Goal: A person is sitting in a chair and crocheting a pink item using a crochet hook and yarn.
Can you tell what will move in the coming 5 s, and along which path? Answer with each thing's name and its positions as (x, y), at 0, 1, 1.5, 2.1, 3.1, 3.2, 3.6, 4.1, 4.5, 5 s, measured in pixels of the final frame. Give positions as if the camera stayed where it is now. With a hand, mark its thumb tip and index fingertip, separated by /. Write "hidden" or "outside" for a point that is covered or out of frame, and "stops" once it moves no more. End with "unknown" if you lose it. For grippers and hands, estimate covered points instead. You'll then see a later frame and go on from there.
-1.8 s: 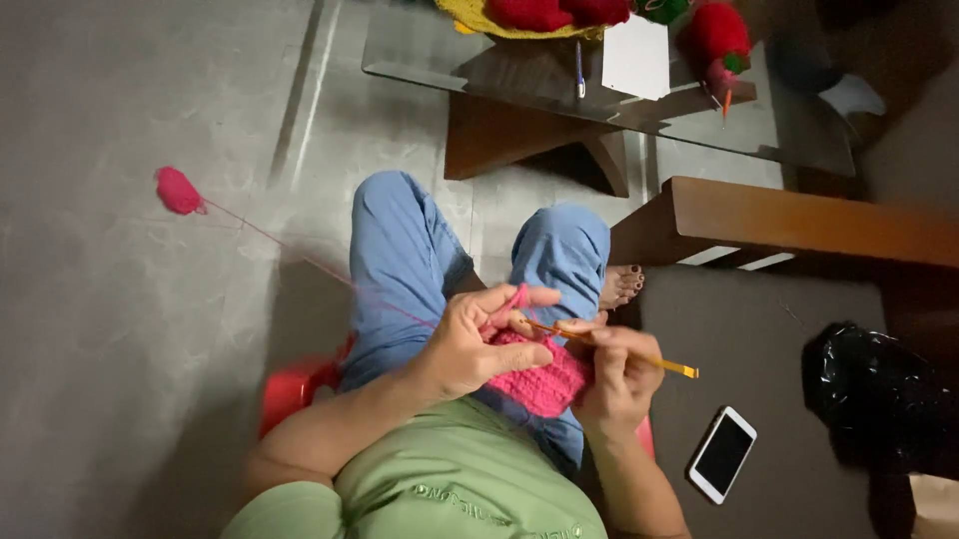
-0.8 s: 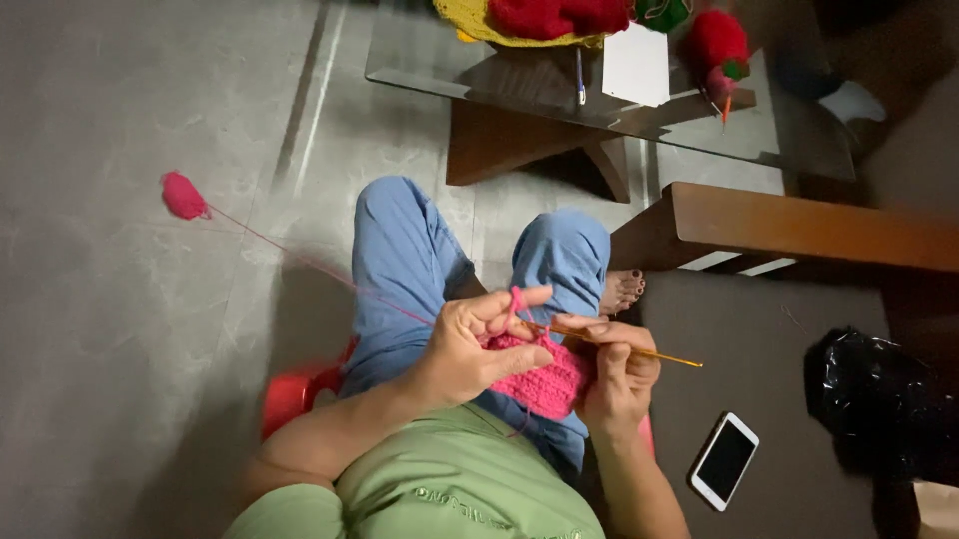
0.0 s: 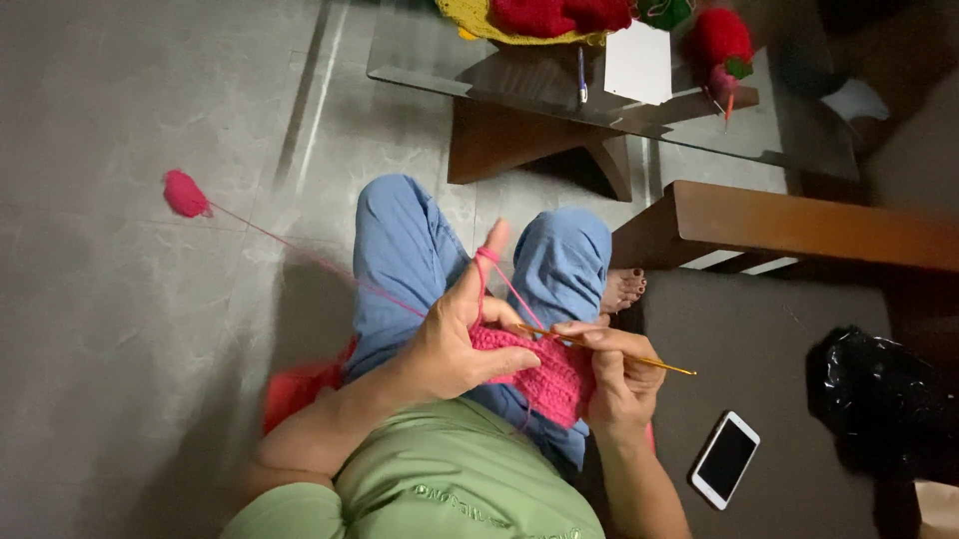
orange crochet hook: (607, 350) (621, 363) (625, 373) (552, 389) (589, 388) (586, 377) (646, 396) (617, 408) (625, 396) (608, 408)
pink crocheted piece: (542, 374) (538, 390) (539, 394) (505, 351) (529, 402) (540, 399) (579, 442) (561, 447) (565, 430) (543, 393)
left hand: (538, 368)/(500, 227) (526, 373)/(532, 258) (520, 361)/(540, 272) (518, 343)/(524, 263) (546, 386)/(559, 300) (541, 393)/(558, 314) (529, 388)/(542, 376) (500, 431)/(552, 317) (542, 437)/(534, 265) (552, 385)/(518, 260)
right hand: (600, 344)/(585, 341) (639, 366)/(616, 355) (633, 374)/(611, 365) (527, 358)/(527, 358) (588, 388)/(572, 378) (609, 377)/(592, 369) (646, 402)/(637, 391) (622, 407)/(604, 407) (629, 394)/(612, 391) (603, 421)/(593, 400)

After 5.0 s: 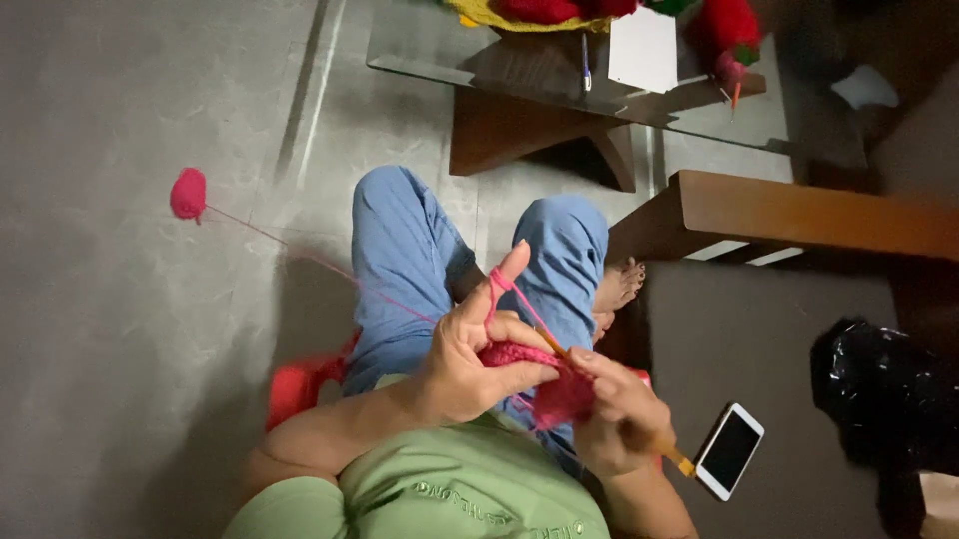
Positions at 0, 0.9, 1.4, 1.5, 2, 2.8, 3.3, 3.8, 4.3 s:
orange crochet hook: (614, 398) (592, 378) (649, 392) (646, 385) (624, 368) (609, 381) (597, 375) (639, 384) (618, 356)
pink crocheted piece: (548, 383) (532, 386) (533, 388) (531, 386) (546, 395) (542, 379) (536, 383) (510, 397) (531, 374)
left hand: (558, 375)/(524, 249) (546, 375)/(527, 242) (536, 358)/(536, 250) (532, 358)/(540, 256) (549, 370)/(556, 271) (547, 364)/(537, 250) (542, 373)/(553, 277) (519, 365)/(557, 296) (535, 362)/(532, 356)
right hand: (609, 411)/(599, 390) (590, 382)/(579, 370) (653, 397)/(633, 376) (655, 393)/(637, 374) (639, 374)/(615, 360) (603, 387)/(593, 373) (596, 391)/(588, 373) (640, 391)/(621, 373) (627, 357)/(616, 349)

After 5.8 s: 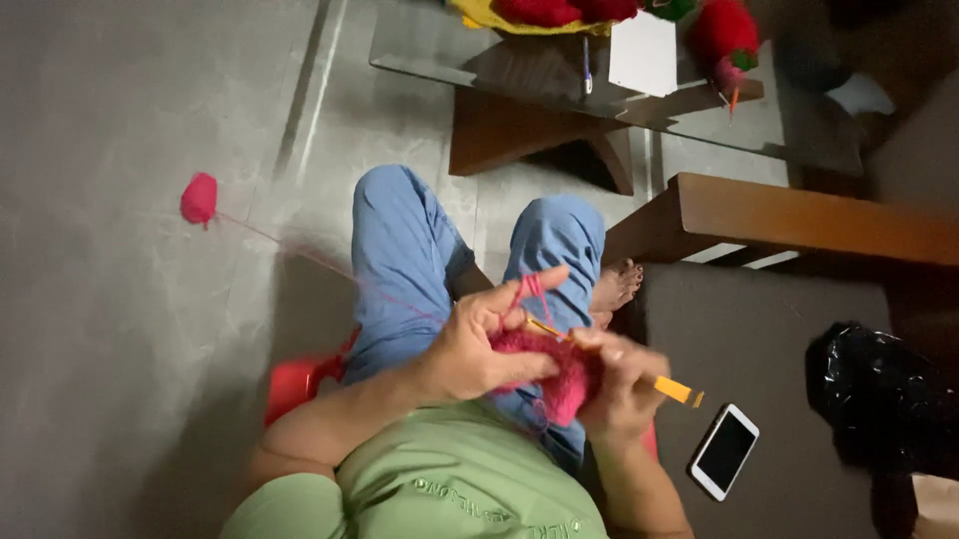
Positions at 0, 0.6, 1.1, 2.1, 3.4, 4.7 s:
orange crochet hook: (614, 361) (630, 366) (633, 368) (567, 378) (567, 385) (579, 375)
pink crocheted piece: (554, 374) (548, 378) (547, 377) (503, 363) (517, 373) (526, 378)
left hand: (558, 368)/(563, 273) (534, 349)/(552, 306) (528, 343)/(546, 311) (535, 352)/(545, 274) (552, 377)/(537, 251) (551, 366)/(549, 263)
right hand: (614, 356)/(613, 359) (650, 369)/(615, 358) (637, 372)/(615, 359) (555, 380)/(561, 370) (567, 408)/(562, 386) (582, 388)/(571, 366)

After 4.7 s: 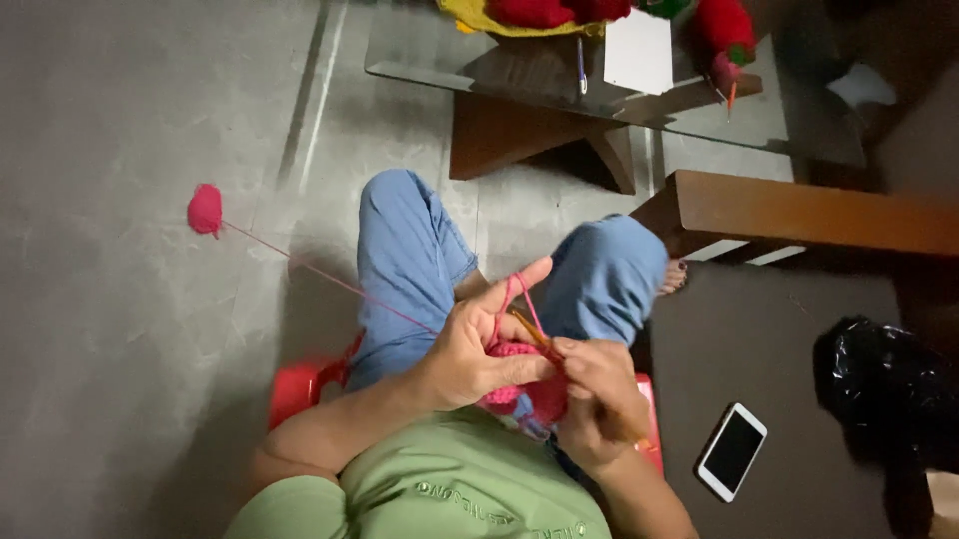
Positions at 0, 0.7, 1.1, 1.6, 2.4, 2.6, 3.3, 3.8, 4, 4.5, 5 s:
orange crochet hook: (577, 376) (639, 400) (637, 383) (595, 358) (583, 370) (591, 369) (625, 380) (601, 355) (585, 356) (604, 347) (586, 319)
pink crocheted piece: (524, 380) (511, 381) (509, 401) (535, 380) (530, 386) (526, 391) (490, 420) (492, 424) (535, 409) (547, 391) (575, 366)
left hand: (549, 367)/(545, 265) (527, 365)/(554, 282) (524, 371)/(564, 316) (554, 372)/(562, 285) (551, 382)/(562, 276) (546, 389)/(563, 281) (499, 383)/(573, 321) (499, 377)/(566, 337) (542, 373)/(567, 302) (557, 337)/(554, 335) (551, 321)/(520, 337)
right hand: (580, 389)/(569, 367) (635, 408)/(620, 385) (643, 384)/(628, 378) (601, 360)/(588, 350) (586, 373)/(574, 365) (603, 371)/(588, 363) (641, 380)/(626, 380) (621, 353)/(608, 350) (601, 359)/(591, 353) (574, 339)/(568, 336) (623, 372)/(621, 361)

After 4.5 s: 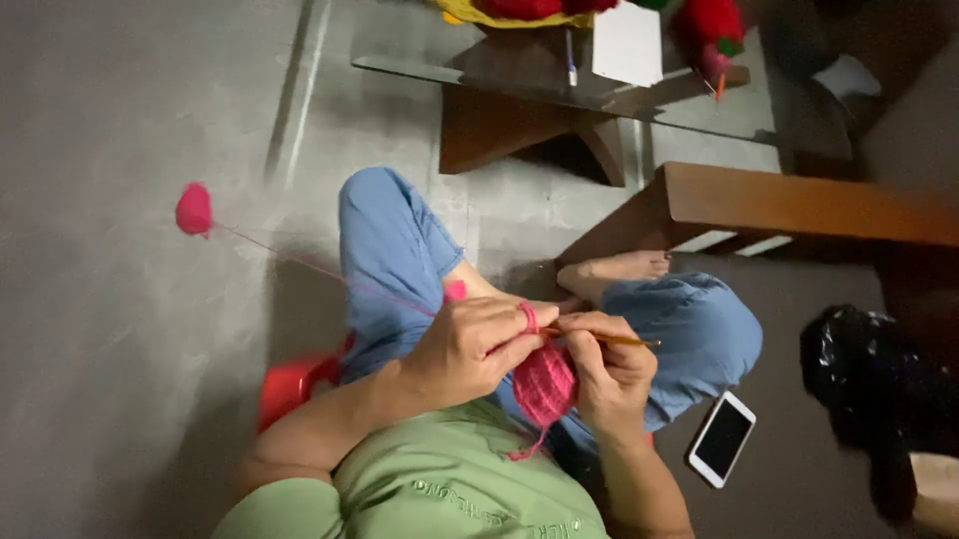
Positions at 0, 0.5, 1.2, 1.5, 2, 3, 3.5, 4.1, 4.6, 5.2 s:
orange crochet hook: (599, 337) (581, 309) (588, 199) (571, 176) (631, 205) (621, 302) (630, 327) (643, 316) (603, 323) (593, 353)
pink crocheted piece: (544, 382) (571, 356) (571, 240) (558, 201) (587, 202) (566, 290) (554, 325) (566, 320) (562, 305) (524, 329)
left hand: (553, 328)/(551, 326) (547, 312)/(516, 329) (553, 204)/(544, 214) (537, 180)/(528, 183) (597, 182)/(616, 142) (567, 289)/(585, 217) (550, 308)/(579, 247) (551, 312)/(579, 264) (556, 298)/(581, 260) (549, 319)/(568, 270)
right hand: (570, 330)/(564, 327) (619, 361)/(616, 351) (629, 249)/(636, 247) (641, 202)/(633, 188) (609, 192)/(598, 199) (649, 303)/(624, 301) (653, 327)/(631, 327) (663, 315)/(632, 328) (616, 326)/(578, 327) (590, 365)/(565, 345)

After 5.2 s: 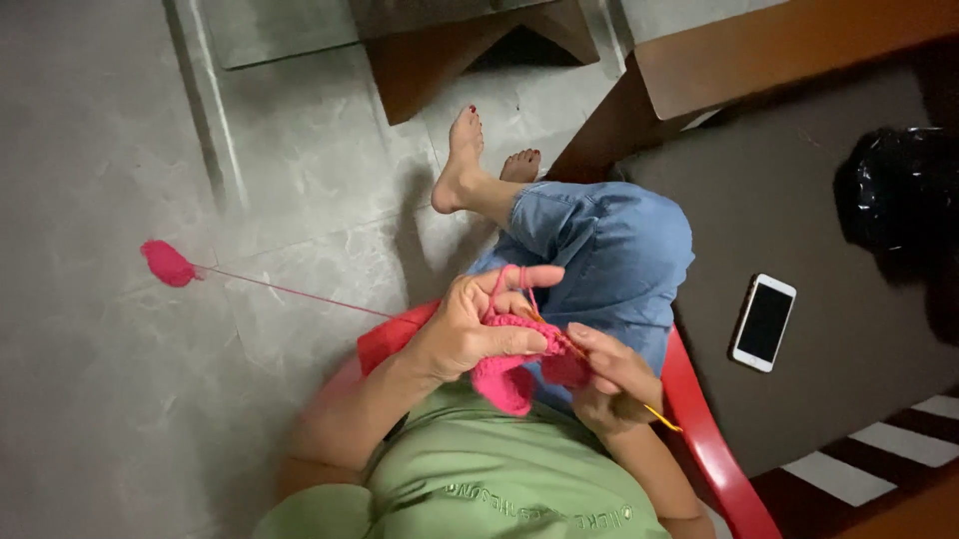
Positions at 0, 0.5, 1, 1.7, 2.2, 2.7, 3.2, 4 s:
orange crochet hook: (602, 370) (608, 355) (625, 333) (584, 350) (657, 360) (609, 338) (592, 351) (647, 347)
pink crocheted piece: (521, 364) (547, 369) (578, 367) (534, 340) (542, 351) (557, 360) (542, 340) (517, 383)
left hand: (545, 347)/(550, 273) (559, 347)/(559, 329) (539, 297)/(505, 310) (563, 333)/(536, 238) (548, 332)/(552, 324) (567, 351)/(575, 295) (557, 327)/(522, 231) (529, 352)/(570, 289)
right hand: (601, 395)/(571, 360) (616, 361)/(598, 346) (645, 323)/(625, 325) (573, 361)/(579, 351) (663, 365)/(648, 351) (616, 345)/(596, 335) (584, 348)/(574, 331) (668, 350)/(646, 344)

